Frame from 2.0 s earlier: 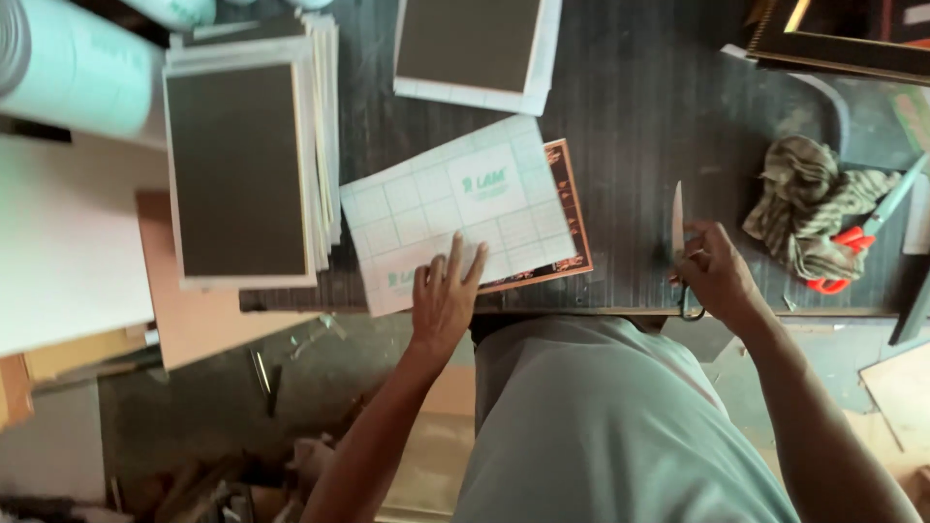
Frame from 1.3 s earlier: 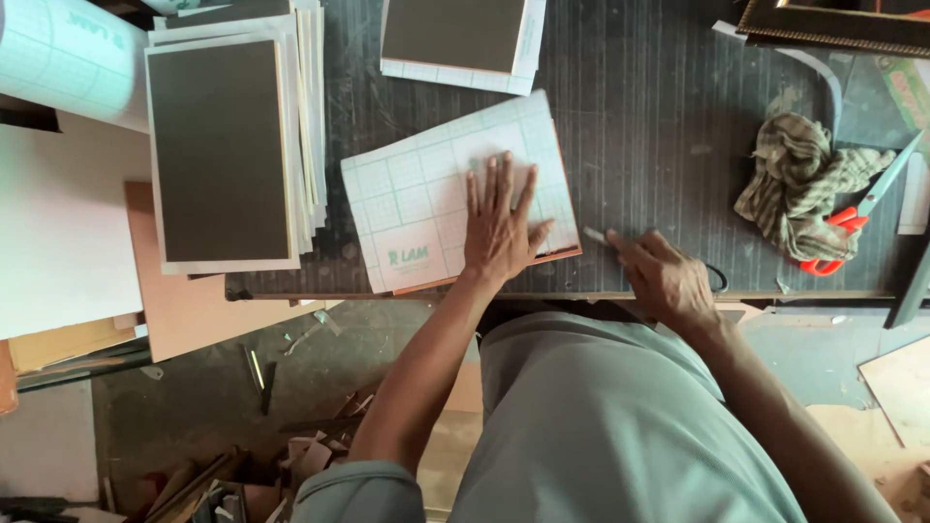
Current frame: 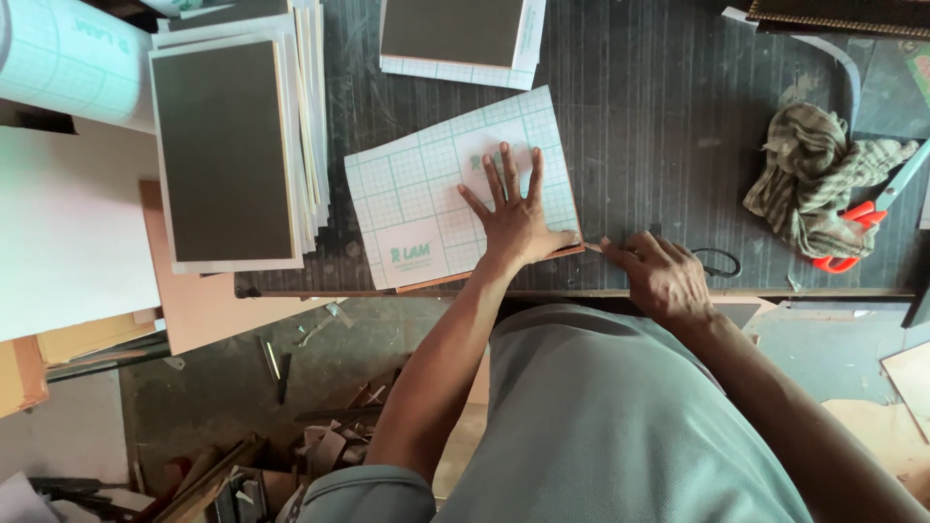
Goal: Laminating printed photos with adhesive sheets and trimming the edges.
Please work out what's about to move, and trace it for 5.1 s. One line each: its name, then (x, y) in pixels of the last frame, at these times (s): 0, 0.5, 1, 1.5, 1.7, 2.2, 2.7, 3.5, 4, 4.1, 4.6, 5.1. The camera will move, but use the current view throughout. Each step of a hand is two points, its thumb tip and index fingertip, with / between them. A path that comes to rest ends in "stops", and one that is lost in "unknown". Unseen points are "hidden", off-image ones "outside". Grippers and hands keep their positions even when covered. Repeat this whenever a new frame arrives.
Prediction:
black-handled scissor blade: (657, 256) (709, 284) (676, 258) (694, 235) (685, 191) (675, 156) (674, 164) (705, 216) stops
grid-backed laminating sheet: (464, 192) (472, 192) (477, 191) (494, 194) (494, 193) (482, 190) (463, 195) (453, 198) (450, 197) (450, 199) (460, 206) (469, 209)
left hand: (578, 244)/(534, 151) (574, 235)/(555, 188) (586, 244)/(580, 239) (600, 261)/(595, 246) (597, 255)/(594, 248) (564, 207)/(557, 131) (565, 102)/(538, 122) (542, 111)/(537, 113) (543, 115)/(535, 119) (542, 129)/(536, 116) (536, 179)/(553, 144) (549, 160)/(547, 116)
right hand: (635, 260)/(605, 245) (641, 258)/(619, 238) (627, 253)/(620, 242) (620, 210)/(608, 197) (606, 165)/(605, 161) (591, 133)/(594, 141) (572, 159)/(584, 165) (555, 244)/(565, 205) (562, 245)/(559, 204) (564, 245)/(559, 202) (569, 260)/(564, 217) (572, 285)/(574, 264)

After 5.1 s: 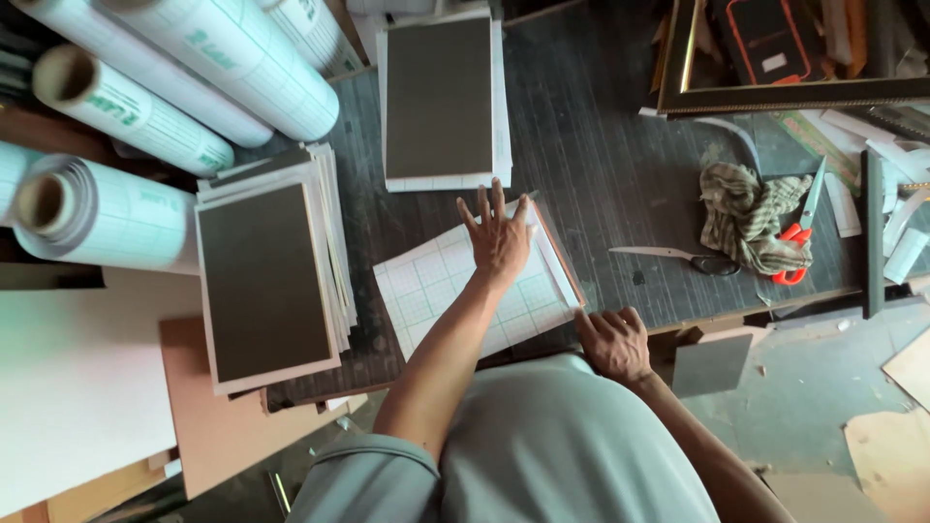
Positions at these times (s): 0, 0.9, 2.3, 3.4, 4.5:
grid-backed laminating sheet: (477, 283) (419, 285) (477, 260) (473, 254) (473, 250)
left hand: (533, 229)/(523, 196) (452, 270)/(445, 261) (531, 187)/(518, 190) (523, 188)/(513, 186) (522, 191)/(512, 178)
right hand: (582, 328)/(579, 310) (525, 279)/(539, 247) (572, 291)/(594, 287) (580, 325)/(574, 280) (565, 312)/(569, 280)

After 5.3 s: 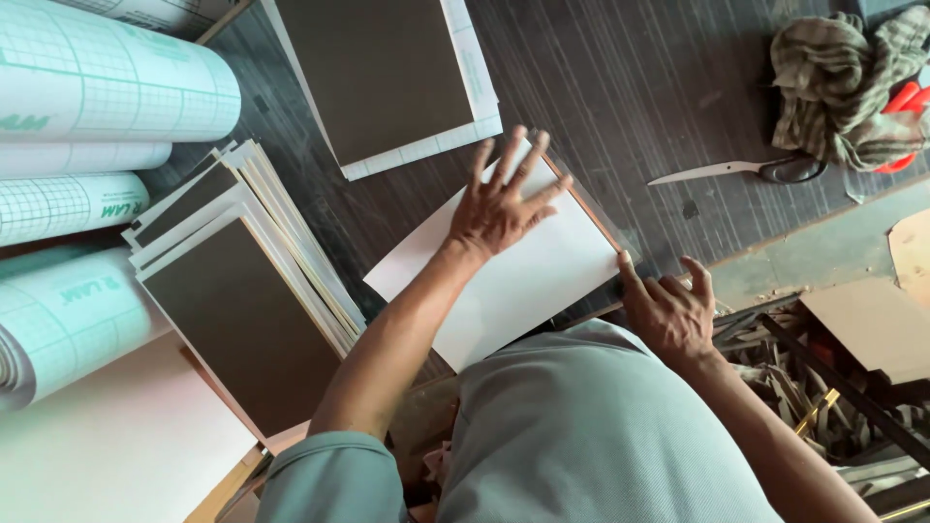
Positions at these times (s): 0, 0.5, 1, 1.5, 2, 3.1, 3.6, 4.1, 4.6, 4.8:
grid-backed laminating sheet: (494, 261) (498, 246) (505, 256) (505, 251) (454, 171) (401, 7) stops
laminating sheet with dark-backed photo: (244, 327) (244, 327) (244, 327) (244, 327) (244, 327) (244, 327) (244, 327) (244, 327) (255, 332) (234, 384)
left hand: (558, 211)/(570, 179) (541, 173)/(549, 136) (456, 281)/(398, 262) (429, 309)/(430, 304) (374, 259)/(383, 250) (263, 316)/(212, 332) (239, 343)/(232, 338) (235, 333)/(236, 333) (230, 342)/(238, 343) (241, 366)/(243, 365)
right hand: (633, 287)/(620, 251) (638, 284)/(624, 248) (639, 290)/(630, 254) (641, 276)/(631, 246) (625, 281)/(648, 240) (632, 242)/(636, 275) (547, 276)/(565, 301) (554, 285)/(575, 307) (568, 275)/(590, 287) (572, 275)/(586, 271)

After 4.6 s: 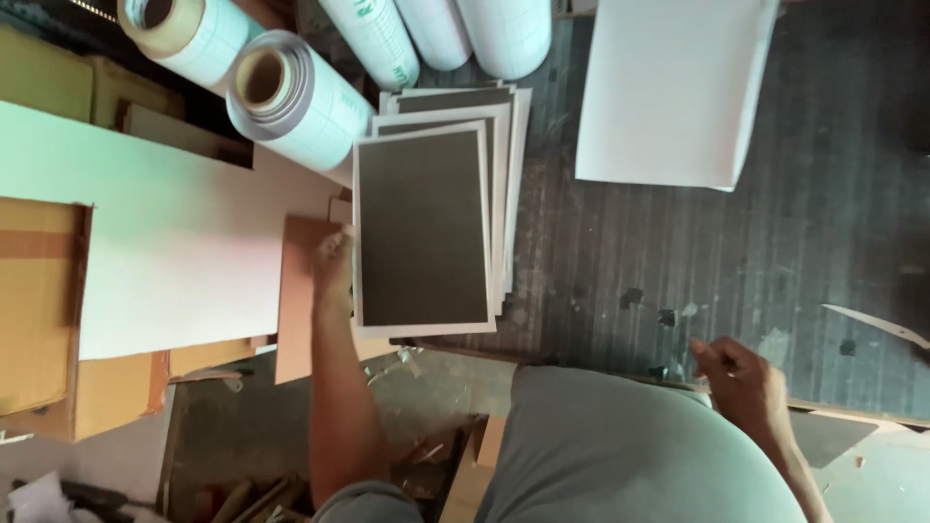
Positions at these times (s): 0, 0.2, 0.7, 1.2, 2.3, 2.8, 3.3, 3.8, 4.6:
laminating sheet with dark-backed photo: (421, 228) (434, 243) (755, 314) (772, 300) outside outside (868, 324) (672, 298) (767, 280)
left hand: (351, 233)/(352, 239) (378, 250)/(372, 252) (686, 342)/(698, 334) (567, 315)/(530, 298) outside outside (644, 317)/(636, 318) (550, 316)/(545, 319) (600, 293)/(596, 294)
right hand: (696, 346)/(703, 370) (699, 349)/(705, 356) (859, 310)/(779, 294) (830, 342)/(807, 315) outside outside (923, 395)/(908, 355) (756, 339)/(745, 318) (845, 346)/(842, 323)

